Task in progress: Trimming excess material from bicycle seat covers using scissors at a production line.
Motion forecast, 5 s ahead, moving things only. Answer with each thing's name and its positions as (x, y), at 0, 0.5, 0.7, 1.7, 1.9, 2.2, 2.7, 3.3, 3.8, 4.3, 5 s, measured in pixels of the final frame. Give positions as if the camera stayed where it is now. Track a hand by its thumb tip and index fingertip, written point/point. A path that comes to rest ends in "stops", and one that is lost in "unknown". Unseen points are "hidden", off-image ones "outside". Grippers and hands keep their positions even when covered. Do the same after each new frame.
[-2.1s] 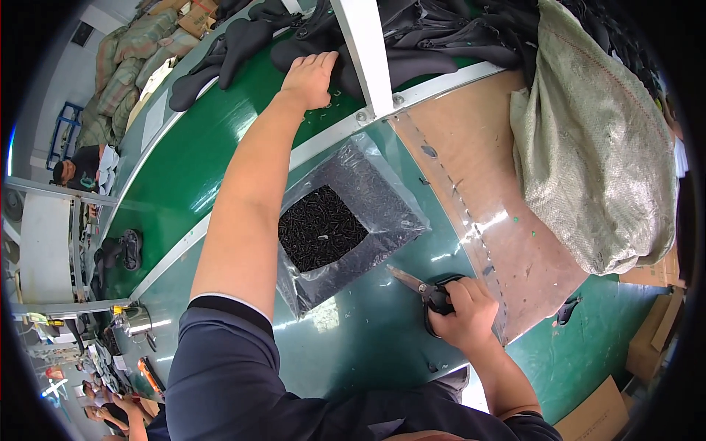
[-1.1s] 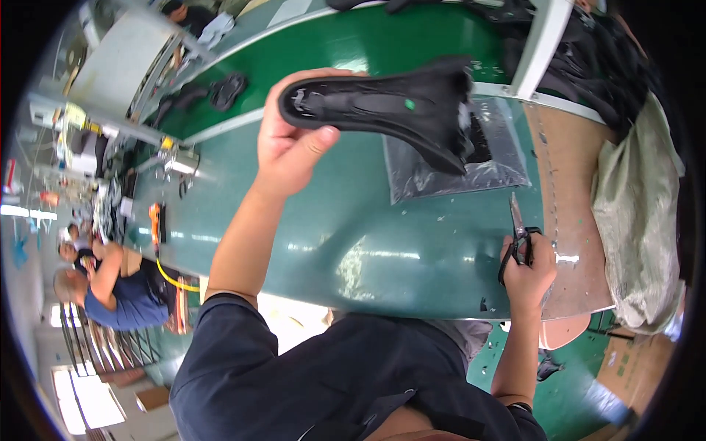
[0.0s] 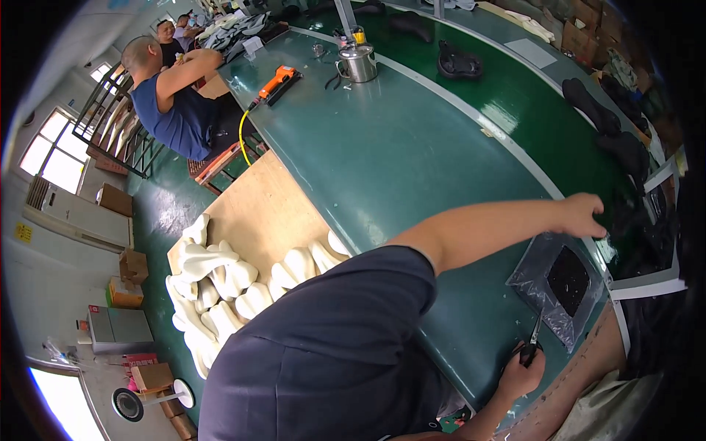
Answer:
black bicycle saddle: (621, 223) hidden hidden hidden hidden hidden hidden hidden hidden hidden (628, 238)
left hand: (598, 235)/(596, 211) (446, 187)/(447, 180) (452, 194)/(453, 185) stops

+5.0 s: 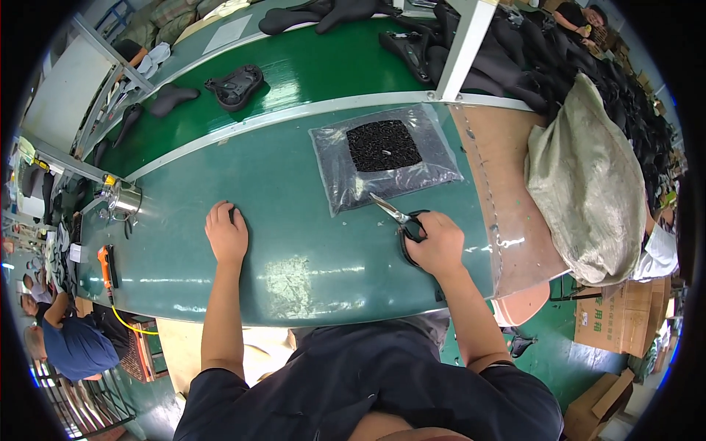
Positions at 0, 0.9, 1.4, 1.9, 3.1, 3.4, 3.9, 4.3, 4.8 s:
black-handled scissors: (405, 222) (342, 262) (295, 253) hidden (371, 238) (385, 204) (377, 214) stops
black bicycle saddle: (353, 9) (353, 9) (353, 9) hidden (256, 147) (268, 268) (268, 272) stops
right hand: (406, 230)/(419, 227) (343, 278)/(354, 262) (298, 263)/(309, 269) (294, 256)/(289, 266) (369, 259)/(367, 251) (386, 233)/(374, 223) (377, 239)/(366, 229) (370, 241)/(362, 230) (368, 239)/(362, 230)

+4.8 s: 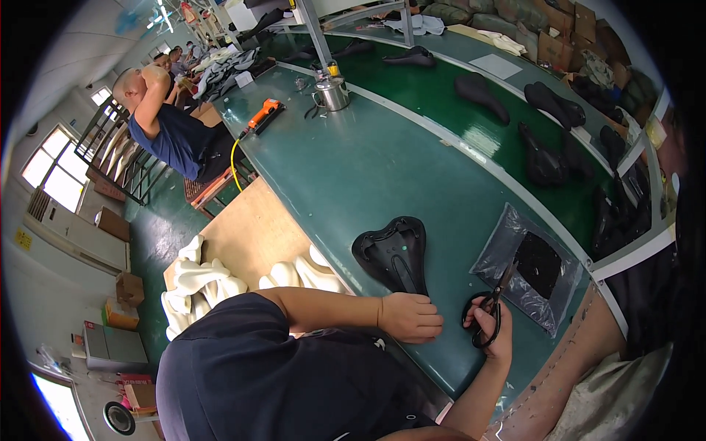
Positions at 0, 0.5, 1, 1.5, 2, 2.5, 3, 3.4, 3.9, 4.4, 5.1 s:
black-handled scissors: (493, 300) (493, 297) (480, 297) (478, 305) (495, 300) (496, 299) (494, 301) (494, 302) (493, 301) (493, 300) (492, 306)
right hand: (473, 311)/(474, 302) (476, 308)/(475, 300) (461, 300)/(462, 298) (464, 307)/(466, 303) (476, 306)/(475, 303) (476, 305)/(475, 306) (475, 307)/(477, 302) (474, 308)/(476, 303) stops

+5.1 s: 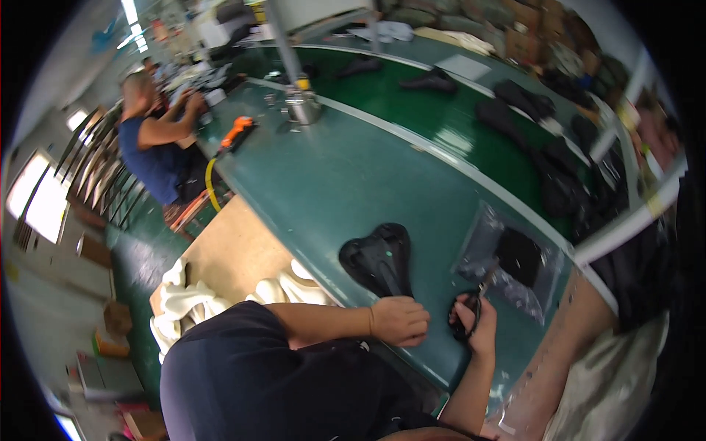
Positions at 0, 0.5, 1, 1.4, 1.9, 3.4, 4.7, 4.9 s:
black-handled scissors: (477, 300) (461, 296) (474, 306) (478, 297) (481, 296) (453, 353) (466, 366) (458, 351)
left hand: (422, 336)/(417, 329) (419, 329)/(416, 325) (438, 329)/(433, 318) (423, 324)/(424, 318) (429, 324)/(430, 316) (423, 310)/(428, 308) (424, 329)/(426, 322) (420, 314)/(426, 312)
right hand: (454, 304)/(457, 300) (443, 301)/(446, 300) (454, 302)/(456, 300) (458, 300)/(457, 297) (461, 300)/(458, 297) (455, 368)/(471, 365) (464, 373)/(477, 361) (460, 367)/(475, 350)

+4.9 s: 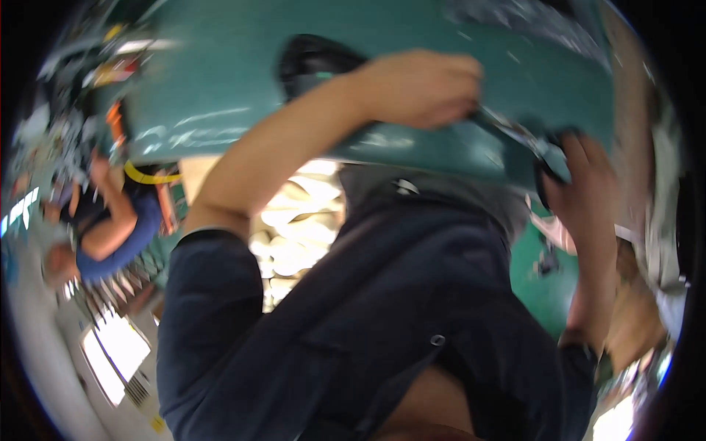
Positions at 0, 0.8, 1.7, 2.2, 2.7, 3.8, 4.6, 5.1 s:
black-handled scissors: (538, 148) (538, 141) (535, 143) (524, 138) (522, 139) (528, 140) (535, 129) (516, 113)
left hand: (460, 113)/(466, 106) (468, 126)/(480, 112) (479, 124)/(475, 111) (464, 113)/(473, 107) (454, 104)/(468, 101) (461, 113)/(467, 111) (474, 116)/(471, 111) (466, 103)/(468, 99)
right hand: (551, 170)/(562, 142) (562, 163)/(571, 135) (549, 162)/(562, 139) (545, 165)/(560, 148) (541, 177)/(560, 165) (543, 157)/(560, 141) (553, 147)/(564, 134) (539, 135)/(548, 109)

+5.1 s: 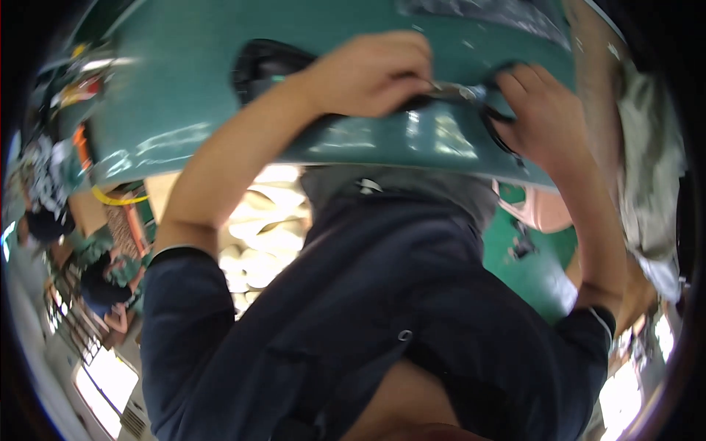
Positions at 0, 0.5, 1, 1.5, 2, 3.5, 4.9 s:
black-handled scissors: (474, 95) (480, 96) (472, 111) (545, 110) (551, 88) (548, 93) (554, 98)
black bicycle saddle: (281, 77) (281, 75) (300, 75) (326, 70) (320, 74) (307, 85) (309, 80)
left hand: (422, 89)/(424, 84) (429, 90)/(428, 87) (438, 90)/(428, 86) (443, 76)/(437, 70) (492, 171)/(514, 157) (415, 109)/(411, 87) (429, 107)/(418, 97)
right hand: (500, 114)/(507, 88) (505, 119)/(508, 88) (485, 122)/(500, 115) (537, 112)/(551, 111) (539, 89)/(550, 88) (535, 95)/(549, 95) (544, 92)/(552, 103)

